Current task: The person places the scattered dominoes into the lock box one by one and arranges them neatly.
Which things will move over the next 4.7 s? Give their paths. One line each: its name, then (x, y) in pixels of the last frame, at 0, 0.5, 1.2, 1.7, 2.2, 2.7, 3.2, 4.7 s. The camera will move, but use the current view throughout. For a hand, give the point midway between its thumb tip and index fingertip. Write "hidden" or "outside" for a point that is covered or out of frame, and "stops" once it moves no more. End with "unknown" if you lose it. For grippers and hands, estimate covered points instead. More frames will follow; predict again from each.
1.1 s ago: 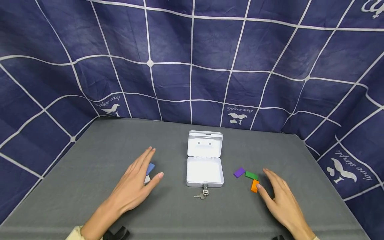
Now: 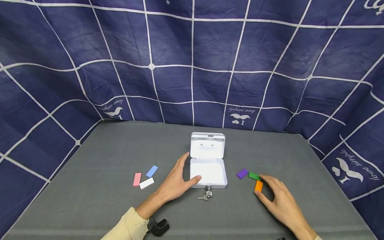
orange domino: (259, 187) (259, 187) (258, 186) (258, 186) (258, 186) (258, 186) (258, 186) (252, 180)

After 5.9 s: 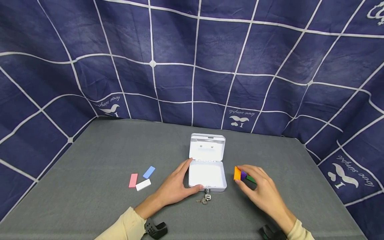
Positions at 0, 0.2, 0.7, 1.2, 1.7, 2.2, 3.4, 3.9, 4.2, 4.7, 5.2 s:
orange domino: (237, 173) (234, 172) (226, 169) (219, 168) (211, 168) (204, 170) (194, 174) stops
right hand: (236, 177) (233, 176) (224, 173) (217, 171) (209, 171) (202, 172) (191, 177) stops

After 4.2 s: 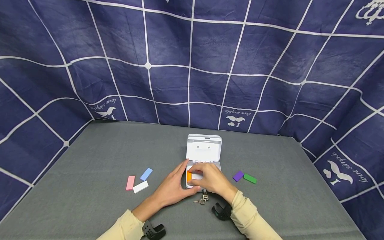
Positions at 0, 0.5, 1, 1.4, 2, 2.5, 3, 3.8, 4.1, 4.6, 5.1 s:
right hand: (186, 180) (185, 180) (186, 178) (192, 174) (200, 173) (206, 174) (214, 175) (226, 174) (229, 172) (235, 173) (236, 175)

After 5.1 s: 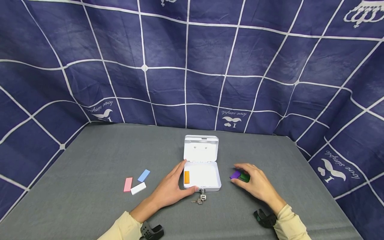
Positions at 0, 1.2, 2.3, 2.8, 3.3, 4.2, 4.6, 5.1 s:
purple domino: (235, 175) (235, 175) (235, 174) (235, 173) (234, 173) (232, 170) (231, 167) (228, 164)
right hand: (233, 174) (234, 176) (234, 176) (235, 175) (234, 175) (233, 173) (231, 170) (228, 167)

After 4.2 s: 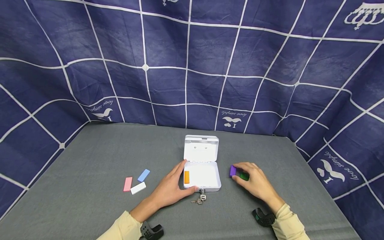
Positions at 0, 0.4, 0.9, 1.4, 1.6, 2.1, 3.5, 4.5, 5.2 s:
purple domino: (233, 171) (231, 167) (229, 164) (225, 161) (222, 161) (217, 160) (199, 166) (193, 175) (192, 177)
right hand: (233, 173) (231, 170) (228, 167) (224, 163) (221, 163) (216, 163) (197, 169) (190, 177) (191, 179)

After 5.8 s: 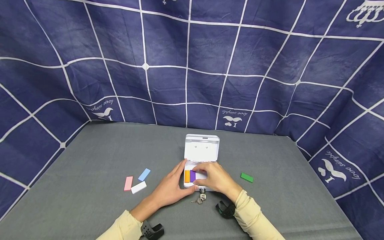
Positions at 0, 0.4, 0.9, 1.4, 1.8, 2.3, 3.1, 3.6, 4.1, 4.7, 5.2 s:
right hand: (191, 179) (191, 179) (191, 179) (191, 179) (190, 178) (192, 174) (205, 166) (212, 164) (219, 165) (227, 168) (234, 166)

